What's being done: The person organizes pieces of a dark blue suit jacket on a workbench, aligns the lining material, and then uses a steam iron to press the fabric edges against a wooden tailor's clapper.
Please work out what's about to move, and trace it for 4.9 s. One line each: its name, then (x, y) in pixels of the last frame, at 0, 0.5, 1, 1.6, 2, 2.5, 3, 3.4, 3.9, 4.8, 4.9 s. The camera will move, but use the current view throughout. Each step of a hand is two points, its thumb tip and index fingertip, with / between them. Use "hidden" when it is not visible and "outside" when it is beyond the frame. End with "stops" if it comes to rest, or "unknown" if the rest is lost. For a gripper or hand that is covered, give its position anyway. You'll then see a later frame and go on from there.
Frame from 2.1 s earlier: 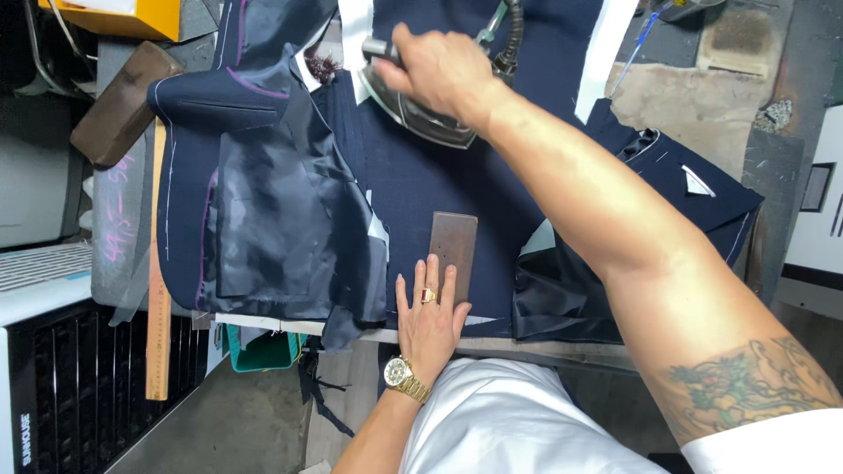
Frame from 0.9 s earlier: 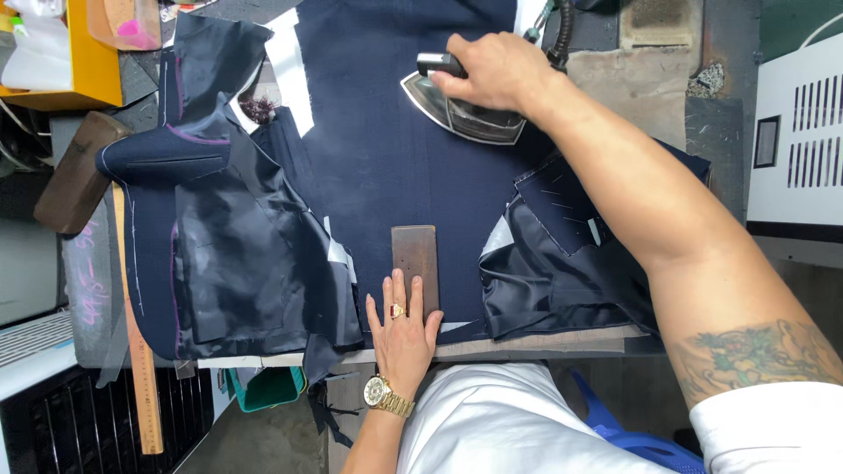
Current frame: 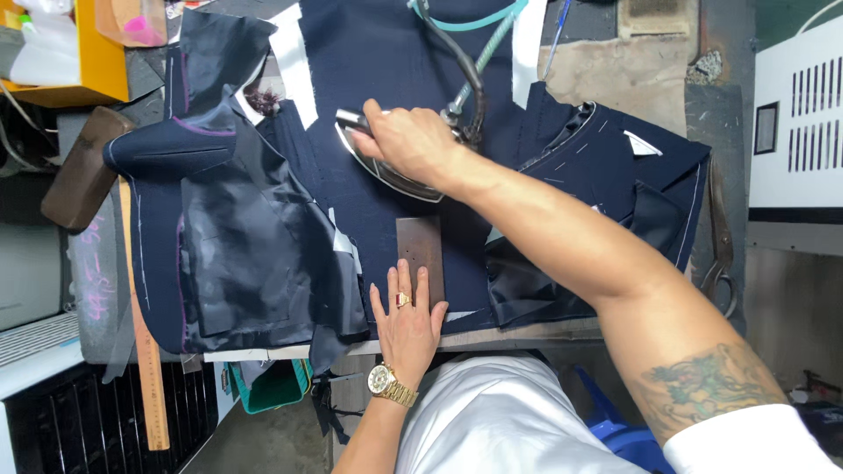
steam iron: (395, 161) (434, 144) (424, 138) (425, 149) (425, 153) (427, 137) (426, 120) (422, 111) (421, 106) hidden hidden
flat rectangular metal weight: (420, 259) (417, 266) (414, 265) (416, 263) (417, 264) (416, 247) (415, 228) (416, 220) (418, 216) (422, 212) (420, 210)
left hand: (445, 303)/(424, 270) (431, 315)/(427, 277) (419, 317)/(421, 277) (419, 314)/(422, 275) (425, 310)/(421, 270) (426, 293)/(420, 252) (427, 275)/(418, 234) (427, 267)/(420, 225) (428, 262)/(422, 221) (424, 255)/(423, 219) (421, 257)/(423, 226)
right hand: (355, 137)/(378, 123) (410, 84)/(436, 100) (396, 75)/(423, 94) (403, 85)/(427, 109) (406, 94)/(429, 114) (404, 76)/(433, 75) (395, 48)/(414, 92) (391, 36)/(407, 81) (390, 22)/(409, 64) unknown

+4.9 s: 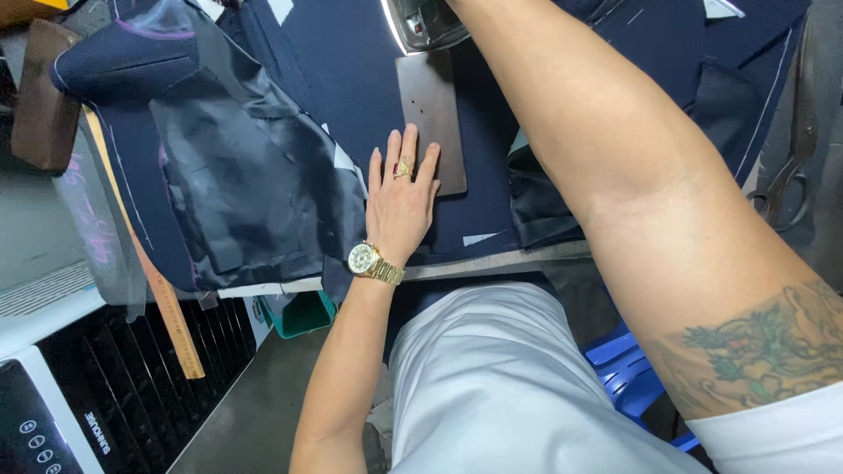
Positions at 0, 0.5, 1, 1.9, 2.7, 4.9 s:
flat rectangular metal weight: (431, 122) (439, 132) (439, 132) (435, 131) (421, 98) outside
dark blue suit jacket with lining: (373, 82) (379, 94) (384, 89) (375, 76) (375, 76) (429, 113)
left hand: (435, 179)/(435, 142) (421, 250)/(423, 234) (440, 200)/(440, 168) (458, 183)/(446, 147) (462, 159)/(442, 112) (433, 239)/(439, 225)

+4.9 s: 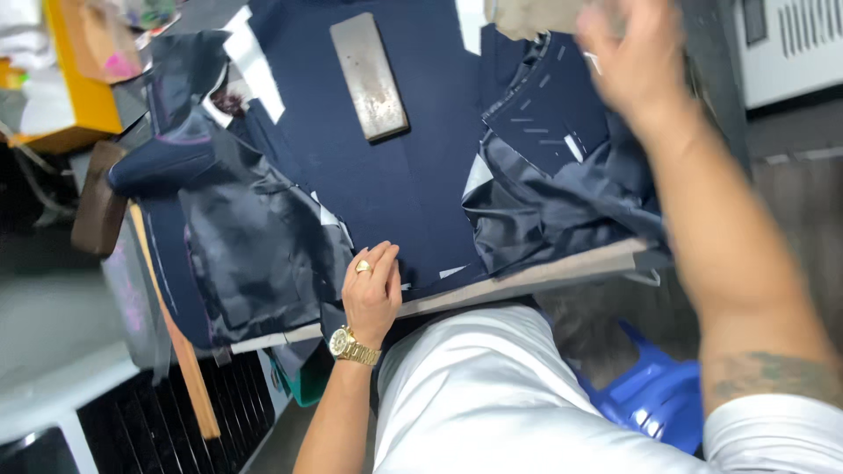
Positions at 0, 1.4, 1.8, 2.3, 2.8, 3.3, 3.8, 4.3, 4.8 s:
dark blue suit jacket with lining: (389, 165) (404, 156) (401, 161) (409, 148) (383, 162) (386, 167) (385, 163) (378, 161) (377, 164)
left hand: (395, 261)/(397, 248) (498, 167)/(501, 168) (447, 155)/(453, 135) (410, 138)/(421, 118) (449, 254)/(453, 232) (450, 266)/(452, 256) (450, 232)/(450, 226) (445, 226)/(447, 218) (411, 224)/(410, 203)

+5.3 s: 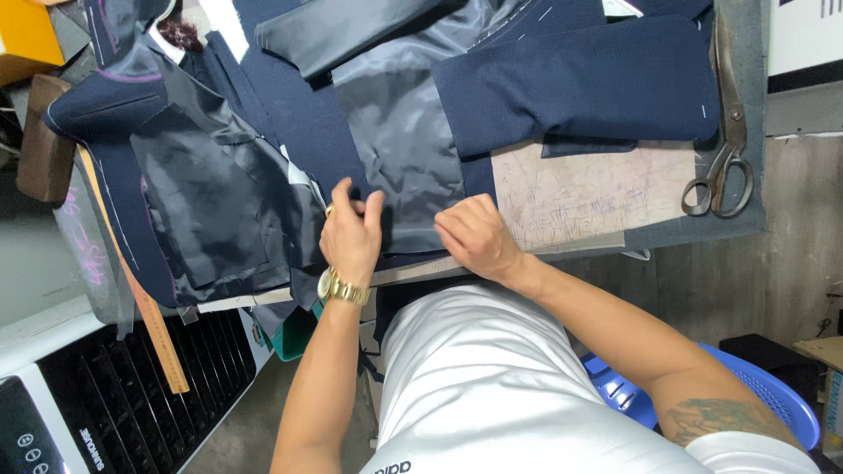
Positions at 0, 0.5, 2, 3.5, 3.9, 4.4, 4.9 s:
wooden tailor's clapper: (46, 140) (46, 140) (46, 140) (388, 196) (550, 212) stops
dark blue suit jacket with lining: (356, 118) (378, 100) (379, 135) (363, 139) (373, 135) (370, 106) (368, 107)
left hand: (378, 195)/(352, 180) (381, 138)/(373, 144) (420, 251)/(431, 242) (384, 236)/(359, 198) (521, 239)/(512, 186) (477, 235)/(512, 192) (488, 244)/(512, 203)
right hand: (432, 228)/(430, 220) (461, 116)/(467, 112) (484, 268)/(487, 252) (517, 237)/(520, 233) (515, 248)/(523, 242) (497, 235)/(520, 230) (498, 237)/(508, 238)

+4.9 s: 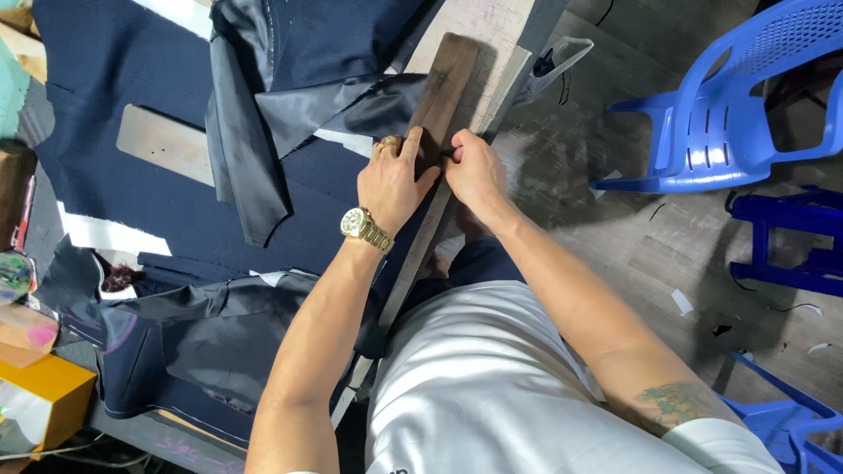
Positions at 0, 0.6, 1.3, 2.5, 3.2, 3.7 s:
dark blue suit jacket with lining: (250, 184) (262, 238) (260, 270) (229, 254) (221, 227) (230, 259)
left hand: (437, 171)/(417, 127) (269, 278)/(257, 263) (281, 447)/(272, 446) (139, 358)/(148, 355) (224, 287)/(211, 278) (271, 340)/(265, 326)
right hand: (444, 160)/(451, 152) (429, 224)/(433, 226) (300, 389)/(286, 388) (298, 328)/(265, 329) (319, 299)/(326, 296) (328, 367)/(321, 356)

